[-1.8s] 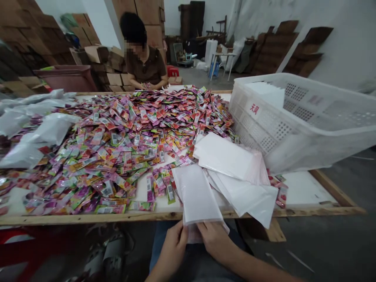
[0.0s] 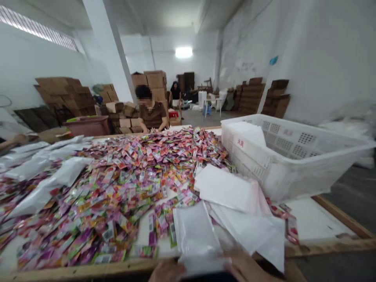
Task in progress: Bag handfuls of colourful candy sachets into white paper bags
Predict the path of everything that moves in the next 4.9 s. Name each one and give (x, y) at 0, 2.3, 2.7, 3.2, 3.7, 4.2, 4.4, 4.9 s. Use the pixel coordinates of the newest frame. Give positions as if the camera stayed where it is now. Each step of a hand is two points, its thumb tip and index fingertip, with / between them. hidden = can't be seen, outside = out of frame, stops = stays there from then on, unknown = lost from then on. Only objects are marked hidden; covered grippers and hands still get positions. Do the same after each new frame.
left hand: (183, 263)/(186, 261) (163, 218)/(163, 199) (151, 187)/(141, 178) (147, 190)/(144, 178) (161, 218)/(164, 201) (170, 225)/(167, 208) (165, 223)/(164, 215) (164, 198)/(168, 194)

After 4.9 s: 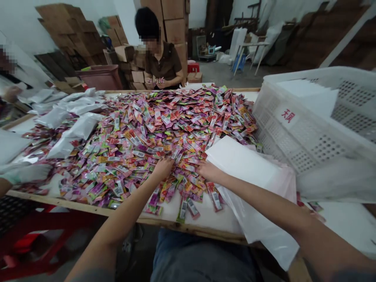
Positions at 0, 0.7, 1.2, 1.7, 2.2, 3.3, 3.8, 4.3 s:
left hand: (170, 167)/(175, 164) (168, 185)/(164, 183) (166, 152)/(162, 155) (166, 153)/(165, 149) (168, 178)/(173, 174) unknown
right hand: (200, 172)/(197, 174) (188, 184)/(190, 180) (209, 177)/(212, 180) (200, 172)/(202, 172) (187, 192)/(188, 191) (220, 203)/(214, 197) (191, 197)/(188, 196) (191, 156)/(190, 152)

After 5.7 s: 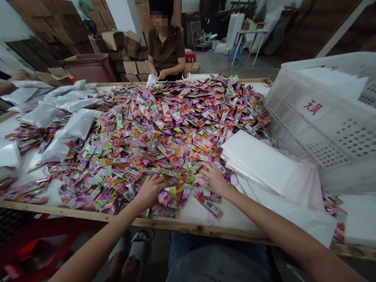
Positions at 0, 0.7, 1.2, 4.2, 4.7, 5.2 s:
white paper bag: (264, 164) (264, 164) (264, 164) (264, 164) (268, 163) (202, 184)
left hand: (159, 195)/(167, 187) (174, 156)/(176, 150) (173, 140)/(169, 140) (366, 281)/(354, 240) (279, 173)/(278, 166) (211, 208)/(212, 201)
right hand: (205, 178)/(200, 175) (205, 165)/(200, 157) (213, 177)/(211, 164) (331, 260)/(312, 237) unknown

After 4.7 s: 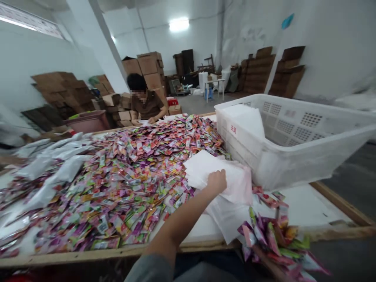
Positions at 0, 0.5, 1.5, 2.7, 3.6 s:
white paper bag: (214, 174) (169, 205) (158, 191) (159, 191) (166, 184)
handful of colourful candy sachets: hidden hidden (188, 204) (181, 215) (180, 208)
left hand: (220, 180)/(221, 175) (175, 226)/(178, 219) (174, 202)/(176, 208) (175, 202)/(180, 200) (170, 206)/(172, 203)

